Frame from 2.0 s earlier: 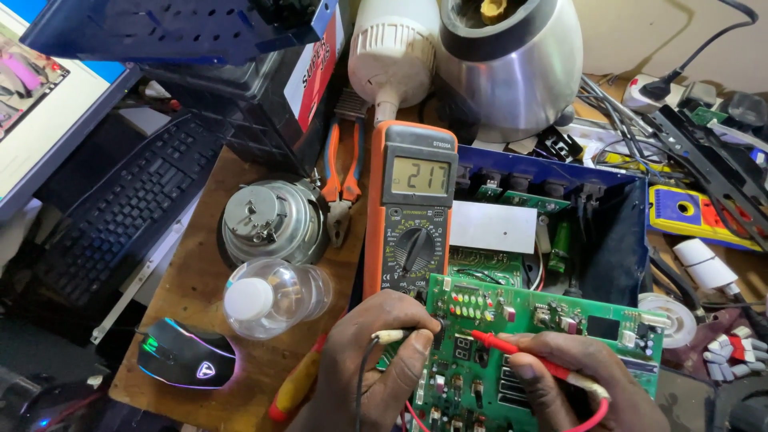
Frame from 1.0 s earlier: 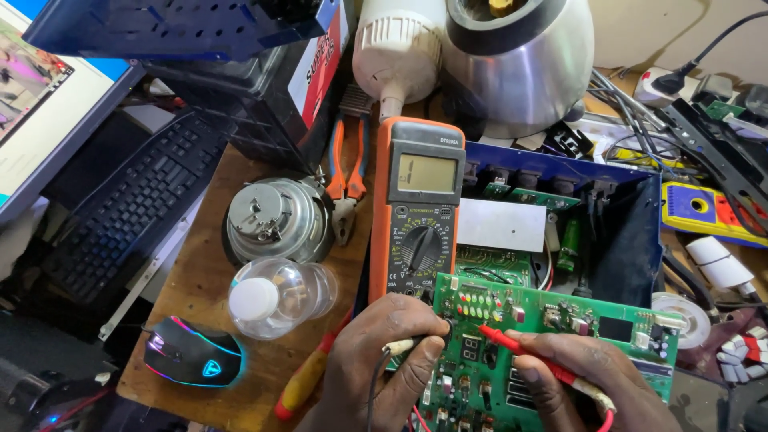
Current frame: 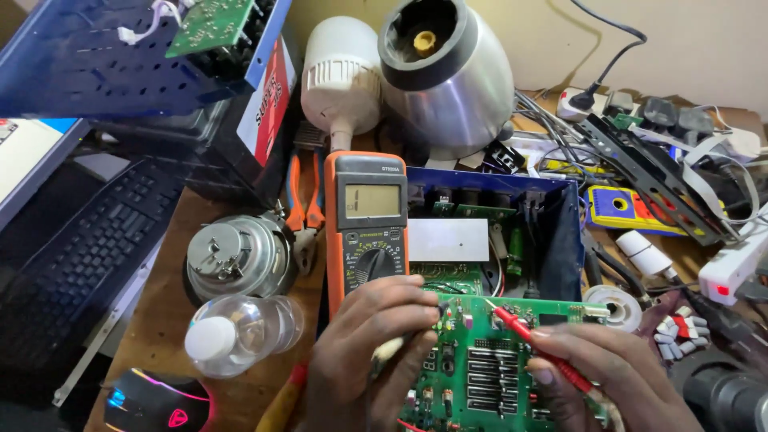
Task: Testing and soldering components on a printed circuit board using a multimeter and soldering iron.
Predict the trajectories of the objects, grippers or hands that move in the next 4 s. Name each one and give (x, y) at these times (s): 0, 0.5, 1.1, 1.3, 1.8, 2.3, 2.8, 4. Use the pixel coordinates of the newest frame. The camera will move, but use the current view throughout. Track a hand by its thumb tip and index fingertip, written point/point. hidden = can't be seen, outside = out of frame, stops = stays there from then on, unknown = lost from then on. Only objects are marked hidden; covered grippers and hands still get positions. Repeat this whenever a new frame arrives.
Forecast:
red multimeter probe: (546, 352) (532, 333) (526, 326) (527, 327) (522, 332) (522, 330) (534, 331) (513, 340)
black multimeter probe: (400, 340) (406, 318) (407, 321) (407, 321) (409, 319) (406, 322) (408, 318) (415, 321)
large green circuit board with sliders: (494, 412) (489, 401) (485, 386) (486, 387) (486, 393) (487, 384) (487, 388) (485, 380)
left hand: (432, 330)/(438, 320) (426, 315)/(432, 308) (427, 307)/(435, 311) (427, 310)/(435, 313) (427, 312)/(434, 308) (426, 307)/(437, 311) (432, 307)/(437, 302) (442, 305)/(443, 307)
right hand: (544, 360)/(540, 336) (517, 327)/(513, 318) (512, 325)/(506, 318) (512, 328)/(504, 312) (518, 337)/(500, 311) (515, 333)/(502, 309) (524, 332)/(514, 318) (510, 337)/(487, 320)

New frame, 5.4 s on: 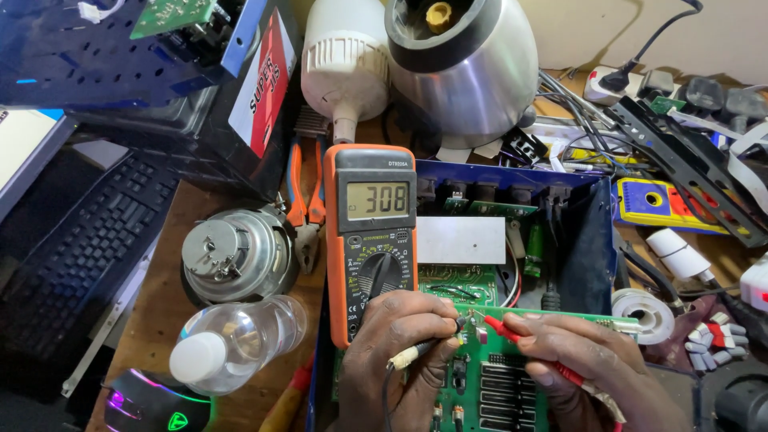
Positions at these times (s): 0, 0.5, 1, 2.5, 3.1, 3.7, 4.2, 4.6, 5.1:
red multimeter probe: (546, 360) (547, 365) (551, 362) (610, 406) (596, 411) (585, 401) (622, 400) (629, 403) (630, 397)
black multimeter probe: (424, 347) (427, 350) (425, 350) (426, 355) (429, 353) (427, 349) (434, 350) (528, 346) (530, 343)
large green circuit board with sliders: (506, 421) outside outside outside outside outside outside outside outside
left hand: (453, 335)/(457, 332) (455, 342)/(457, 332) (452, 341)/(458, 332) (454, 347)/(459, 335) (458, 344)/(463, 332) (456, 342)/(459, 329) (472, 348)/(475, 331) (548, 350)/(557, 342) (553, 346)/(555, 336)
right hand: (539, 358)/(518, 343) (543, 364)/(514, 345) (544, 360)/(521, 346) (609, 411)/(605, 391) (588, 400)/(568, 378) (572, 387)/(564, 371) (614, 388)/(596, 371) (619, 392)/(606, 371) (618, 382)/(605, 369)

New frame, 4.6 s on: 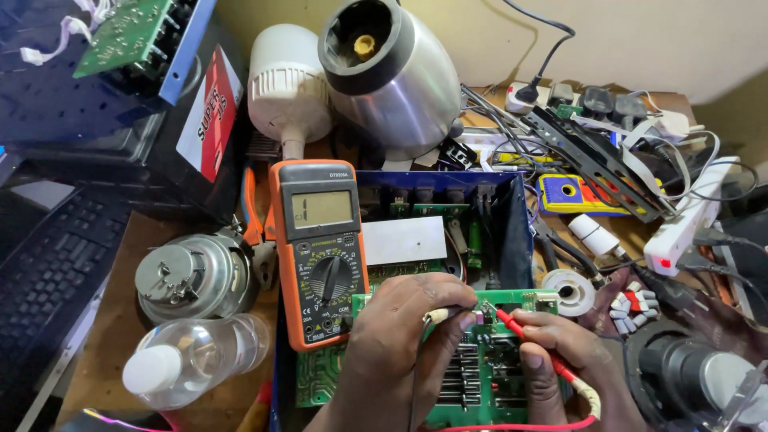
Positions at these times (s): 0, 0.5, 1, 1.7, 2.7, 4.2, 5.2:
red multimeter probe: (544, 354) (544, 349) (551, 350) (552, 342) (565, 363) (524, 423) (338, 390)
black multimeter probe: (450, 312) (453, 305) (452, 302) (455, 303) (475, 337) outside outside
left hand: (467, 312)/(472, 305) (469, 309)/(471, 301) (469, 306)/(468, 303) (470, 306)/(474, 306) (488, 336)/(493, 329) (424, 418)/(425, 424) outside
right hand: (534, 346)/(525, 331) (532, 337)/(525, 330) (545, 342)/(536, 333) (543, 332)/(544, 328) (558, 348)/(563, 337) outside/(499, 399) outside/(586, 400)

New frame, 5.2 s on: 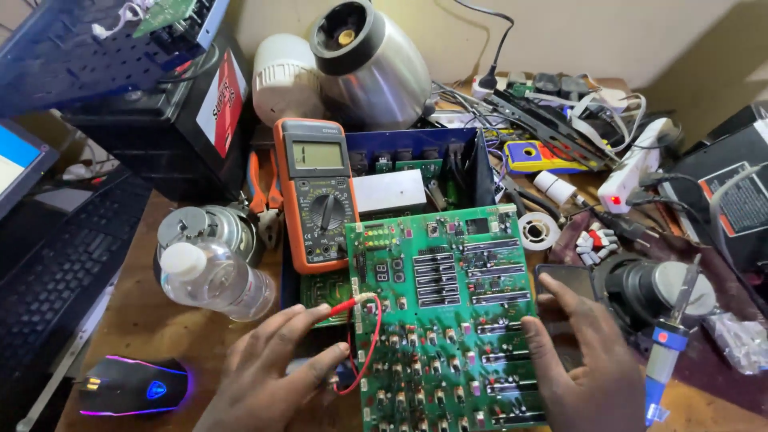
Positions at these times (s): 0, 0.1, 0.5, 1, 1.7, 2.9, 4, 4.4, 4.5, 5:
red multimeter probe: (336, 310) (333, 313) (372, 360) (463, 397) (522, 288) (518, 282) (525, 280) (523, 278) stops
black multimeter probe: (334, 378) (334, 366) (334, 356) (333, 340) hidden hidden hidden hidden hidden hidden
left hand: (329, 392)/(340, 343) (326, 380)/(340, 336) (342, 380)/(357, 372) (443, 369)/(450, 359) (421, 324)/(430, 327) stops
right hand: (530, 323)/(543, 280) (534, 317)/(536, 285) (434, 361)/(422, 328) (466, 374)/(473, 379) (500, 266)/(494, 271) (494, 263)/(488, 269) (501, 262)/(497, 263) (496, 260)/(491, 261) stops

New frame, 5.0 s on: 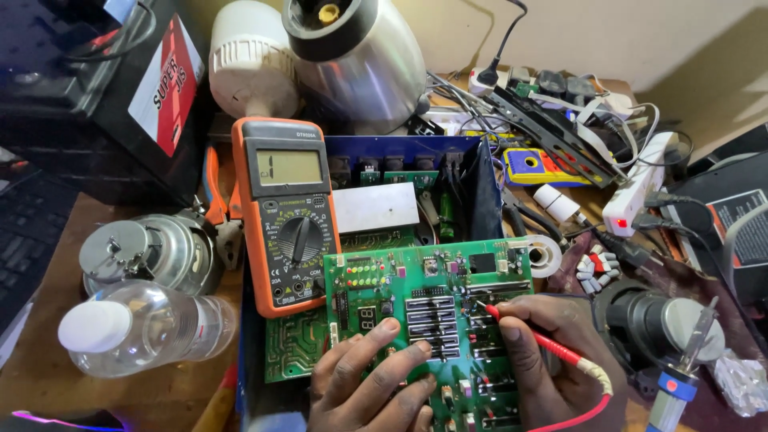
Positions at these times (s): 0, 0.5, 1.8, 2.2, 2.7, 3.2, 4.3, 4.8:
red multimeter probe: (542, 341) (539, 341) (538, 338) (557, 344) (549, 344) outside outside (441, 428)
left hand: (427, 402)/(433, 390) (428, 402)/(435, 388) (427, 404)/(435, 390) (428, 402)/(435, 390) (429, 404)/(436, 390) (362, 427)/(375, 398) outside outside
right hand: (511, 319)/(503, 310) (510, 319)/(499, 306) (507, 318)/(499, 308) (528, 316)/(516, 311) (523, 319)/(510, 309) (576, 413)/(556, 389) outside (412, 424)/(407, 407)

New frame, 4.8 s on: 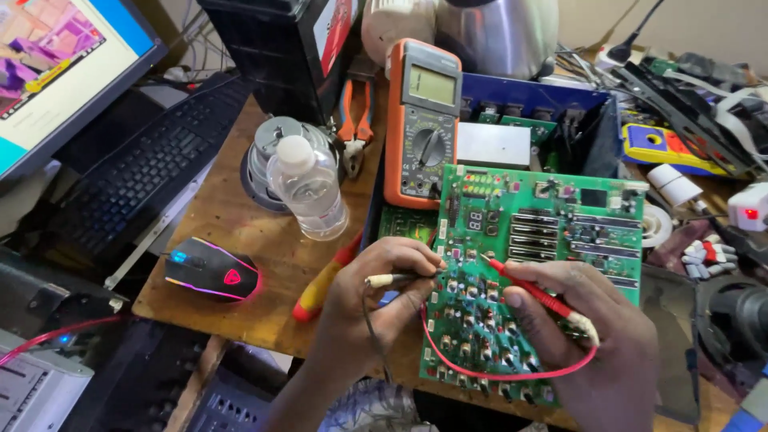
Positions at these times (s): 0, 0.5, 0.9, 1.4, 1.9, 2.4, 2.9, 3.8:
red multimeter probe: (540, 295) (517, 303) (509, 294) (508, 294) (509, 294) (503, 290) (504, 291) (513, 295)
black multimeter probe: (400, 278) (402, 294) (403, 296) (404, 297) (403, 298) (402, 293) (409, 268) (415, 272)
left hand: (429, 280)/(427, 278) (428, 286)/(432, 289) (428, 288)/(433, 289) (431, 287)/(436, 288) (430, 287)/(434, 289) (429, 279)/(437, 277) (433, 264)/(435, 264) (443, 268)/(441, 273)
right hand: (513, 288)/(510, 276) (495, 298)/(495, 288) (490, 293)/(496, 280) (490, 294)/(495, 283) (491, 292)/(494, 282) (489, 293)/(486, 275) (491, 297)/(487, 276) (494, 291)/(500, 282)

